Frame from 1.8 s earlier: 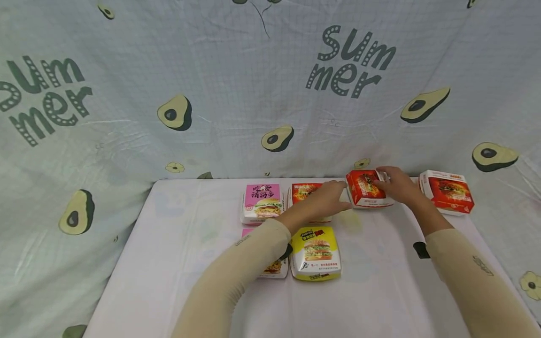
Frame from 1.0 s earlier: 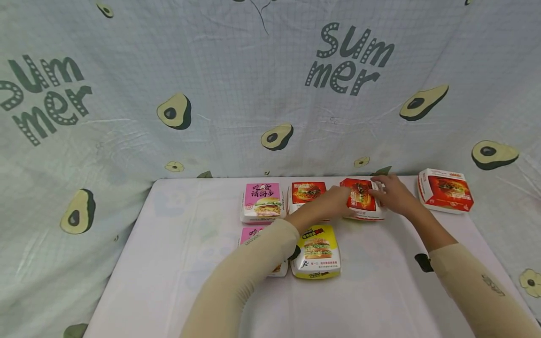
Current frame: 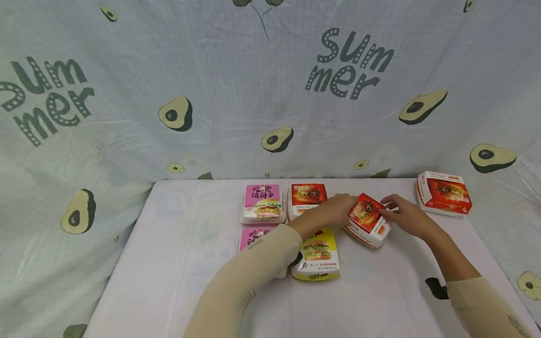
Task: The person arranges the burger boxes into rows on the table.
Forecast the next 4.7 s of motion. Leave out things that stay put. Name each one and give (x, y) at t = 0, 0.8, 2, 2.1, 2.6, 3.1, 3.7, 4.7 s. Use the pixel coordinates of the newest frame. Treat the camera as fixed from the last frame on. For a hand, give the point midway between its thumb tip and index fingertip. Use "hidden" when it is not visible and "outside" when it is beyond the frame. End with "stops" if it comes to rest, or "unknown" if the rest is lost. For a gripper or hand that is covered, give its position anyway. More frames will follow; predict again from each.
red and white burger box: (368, 221) (367, 232) (368, 244) stops
left hand: (352, 214) (347, 216) (351, 228) (351, 228) (352, 227) (355, 214) (352, 197) (359, 192)
right hand: (375, 207) (379, 229) (372, 226) (372, 227) (374, 224) (406, 199) (458, 187) (452, 192)

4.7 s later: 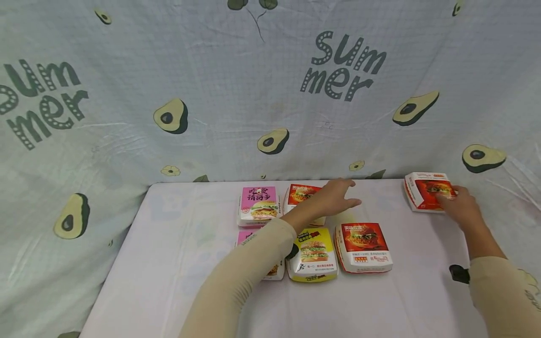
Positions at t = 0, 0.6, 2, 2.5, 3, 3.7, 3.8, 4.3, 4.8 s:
red and white burger box: (430, 192) (415, 192) (373, 199) (365, 200) (363, 197) (361, 195) stops
left hand: (354, 193) (355, 191) (360, 198) (352, 205) (351, 204) (350, 204) (349, 199) (349, 195) (345, 195)
right hand: (445, 192) (431, 189) (374, 191) (368, 190) (372, 191) (372, 184) (373, 181) (375, 192) (370, 187)

